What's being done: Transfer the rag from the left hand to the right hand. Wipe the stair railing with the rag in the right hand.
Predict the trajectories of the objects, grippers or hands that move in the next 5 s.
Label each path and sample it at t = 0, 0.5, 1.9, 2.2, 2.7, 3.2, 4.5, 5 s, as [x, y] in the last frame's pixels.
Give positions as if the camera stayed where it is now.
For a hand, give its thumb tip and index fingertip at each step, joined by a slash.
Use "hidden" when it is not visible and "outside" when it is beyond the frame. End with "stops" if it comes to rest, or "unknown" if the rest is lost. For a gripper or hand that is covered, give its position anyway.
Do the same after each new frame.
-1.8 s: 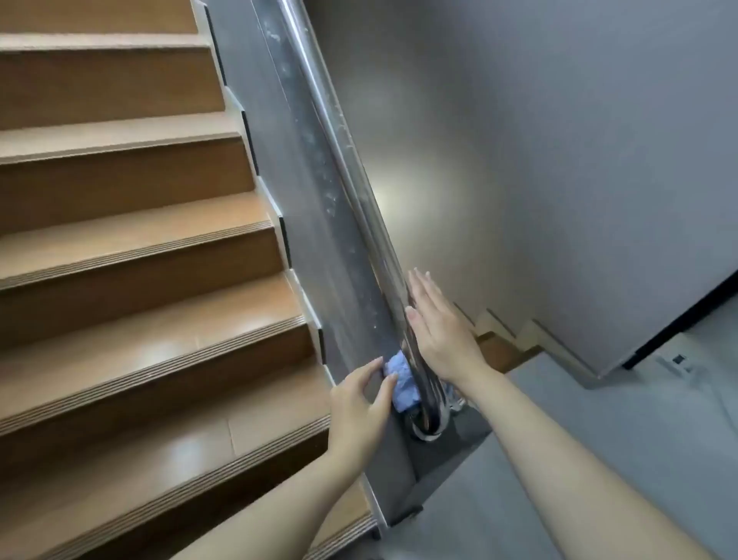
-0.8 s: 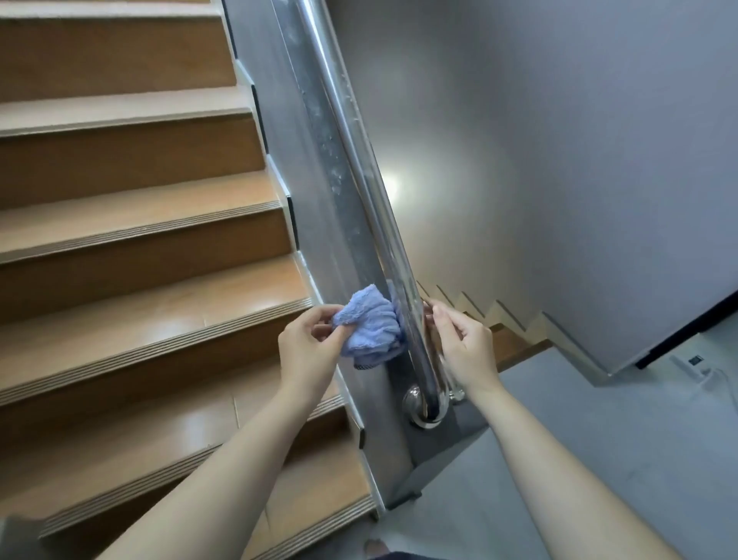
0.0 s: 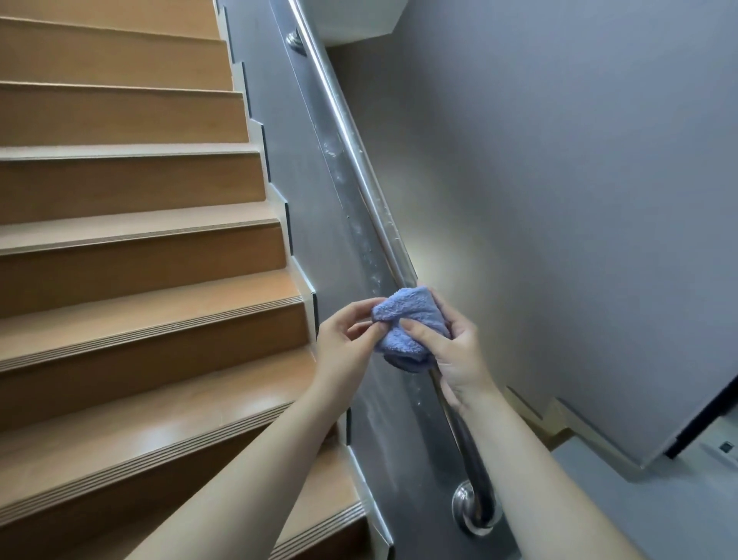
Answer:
blue cleaning rag: [411, 327] [451, 271] [377, 177] [393, 221] [424, 294] [427, 309] [479, 403] [408, 253]
left hand: [388, 324]/[391, 303] [336, 264]/[340, 257] [336, 206]/[327, 204] [341, 222]/[331, 221] [352, 250]/[339, 247] [358, 268]/[344, 265] [372, 294]/[354, 287] [349, 232]/[330, 227]
right hand: [403, 320]/[415, 287] [445, 263]/[481, 235] [363, 180]/[372, 174] [382, 224]/[392, 206] [408, 295]/[424, 278] [412, 311]/[426, 293] [475, 392]/[495, 391] [393, 256]/[412, 241]

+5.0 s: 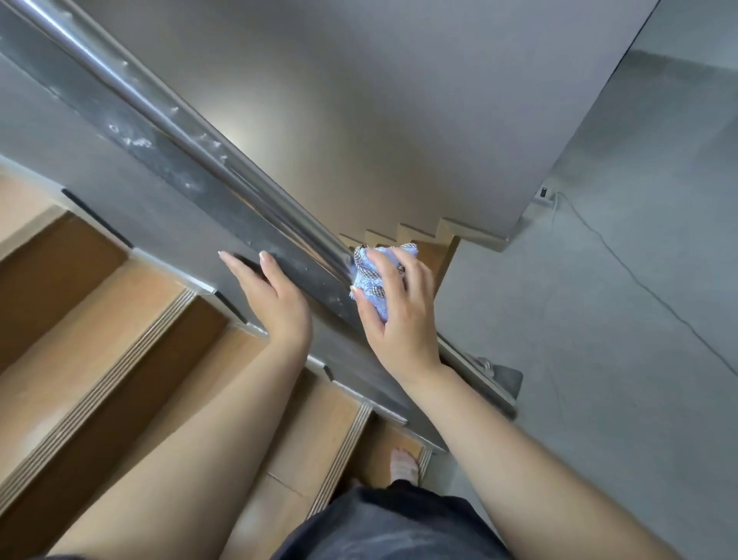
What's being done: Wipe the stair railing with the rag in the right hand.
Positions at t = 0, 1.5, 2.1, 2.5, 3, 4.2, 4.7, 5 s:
blue cleaning rag: [378, 277] [216, 116] [137, 51] outside outside [95, 28] [188, 115] [299, 208]
left hand: [260, 258]/[219, 254] [80, 123]/[48, 118] outside outside outside outside [44, 93]/[63, 125] [82, 121]/[89, 117]
right hand: [360, 287]/[371, 254] [206, 122]/[206, 81] [121, 65]/[104, 12] outside outside [95, 56]/[39, 13] [178, 135]/[142, 99] [288, 227]/[261, 197]

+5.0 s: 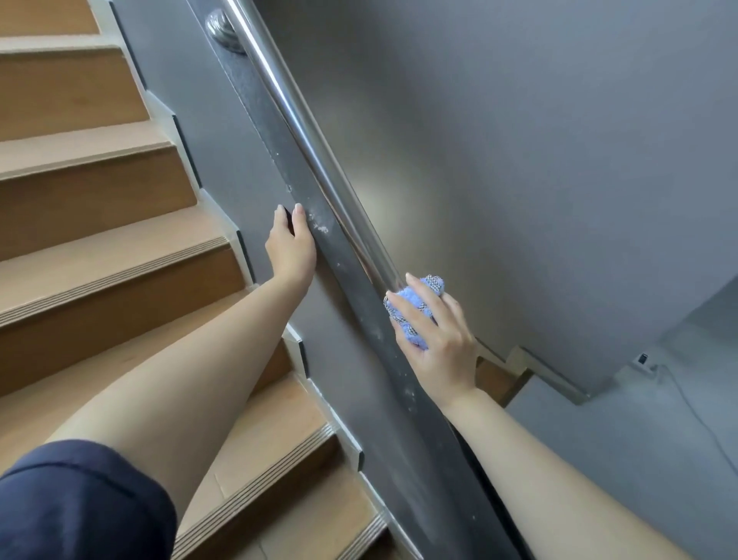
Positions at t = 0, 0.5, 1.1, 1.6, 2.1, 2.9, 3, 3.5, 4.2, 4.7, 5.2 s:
blue cleaning rag: [415, 308] [404, 288] [474, 415] [463, 393] [532, 512] [549, 545] [556, 559] [540, 529] [432, 329] [418, 299] [375, 227]
left hand: [295, 207]/[296, 203] [326, 260]/[312, 262] [347, 306]/[323, 291] [370, 346]/[344, 329] [391, 381]/[361, 362] [401, 394]/[367, 373] [400, 395]/[368, 373] [379, 366]/[353, 347] [350, 306]/[323, 290] [334, 270]/[305, 255] [310, 233]/[285, 220]
right hand: [399, 319]/[391, 292] [390, 297]/[387, 272] [456, 425]/[454, 396] [446, 397]/[448, 373] [513, 514]/[518, 486] [527, 550]/[531, 517] outside/[540, 532] [523, 527]/[529, 498] [421, 334]/[426, 309] [409, 303]/[410, 278] [367, 236]/[364, 211]

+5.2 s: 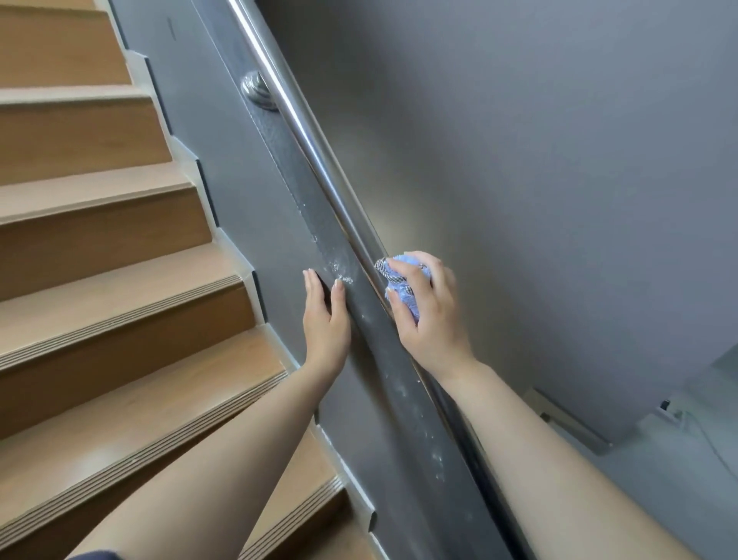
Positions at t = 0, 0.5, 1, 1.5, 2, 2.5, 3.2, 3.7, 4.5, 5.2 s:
blue cleaning rag: [404, 282] [364, 216] [333, 158] [317, 124] [347, 181] [365, 172] [332, 154] [316, 160] [346, 241] [355, 262]
left hand: [334, 283]/[308, 268] [296, 220]/[282, 210] [279, 180]/[296, 180] [261, 137]/[244, 133] [254, 124]/[261, 123] [261, 127]/[253, 135] [262, 129]/[252, 134] [262, 128]/[242, 134] [280, 164]/[262, 168] [295, 191]/[280, 196]
right hand: [396, 290]/[392, 265] [359, 233]/[342, 208] [326, 173]/[309, 150] [308, 134]/[293, 113] [334, 197]/[323, 171] [359, 175]/[367, 141] [334, 175]/[325, 138] [328, 183]/[322, 145] [362, 260]/[350, 230] [376, 274]/[361, 243]

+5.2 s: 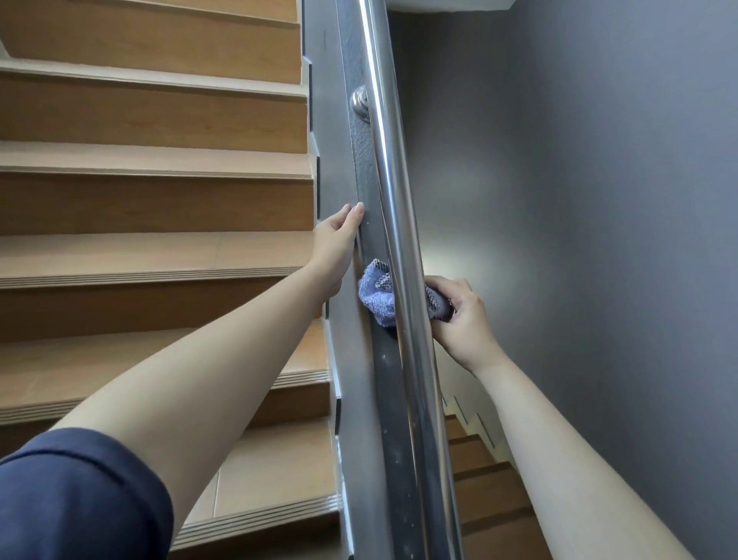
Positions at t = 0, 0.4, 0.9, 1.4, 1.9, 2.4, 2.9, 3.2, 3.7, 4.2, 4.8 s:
blue cleaning rag: [399, 296] [402, 317] [400, 309] [407, 365] [407, 367] [407, 370] [414, 459] outside [421, 506] outside outside
left hand: [364, 206]/[355, 207] [366, 241]/[357, 238] [368, 242]/[354, 239] [367, 273]/[362, 267] [370, 289]/[362, 281] [371, 292]/[366, 306] [378, 348]/[374, 331] [382, 378]/[373, 357] [391, 434]/[378, 401] [394, 501]/[380, 463] outside/[391, 548]
right hand: [418, 316]/[412, 278] [412, 338]/[411, 306] [430, 325]/[409, 305] [432, 379]/[420, 354] [426, 383]/[417, 358] [428, 384]/[416, 364] [455, 480]/[424, 459] outside [451, 530]/[434, 508] outside outside

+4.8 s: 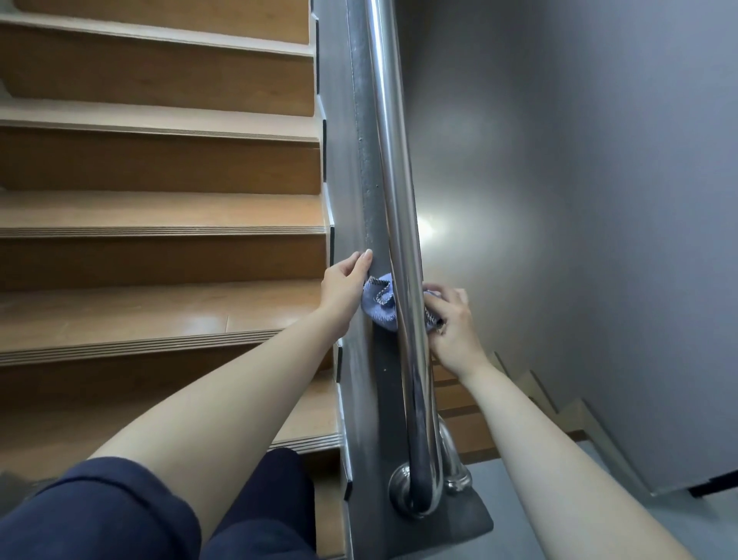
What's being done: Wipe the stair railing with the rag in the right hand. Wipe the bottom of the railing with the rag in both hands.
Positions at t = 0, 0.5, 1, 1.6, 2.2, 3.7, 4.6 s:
blue cleaning rag: [397, 304] [403, 395] [399, 325] [408, 435] [409, 364] [419, 405] [419, 449]
left hand: [372, 253]/[365, 255] [373, 285]/[367, 283] [375, 292]/[368, 293] [378, 328]/[366, 324] [377, 340]/[372, 338] [405, 418]/[404, 370] [395, 461]/[401, 448]
right hand: [426, 323]/[407, 298] [424, 410]/[407, 391] [427, 341]/[412, 320] [431, 458]/[416, 434] [442, 388]/[423, 356] [433, 407]/[437, 396] [466, 468]/[441, 434]

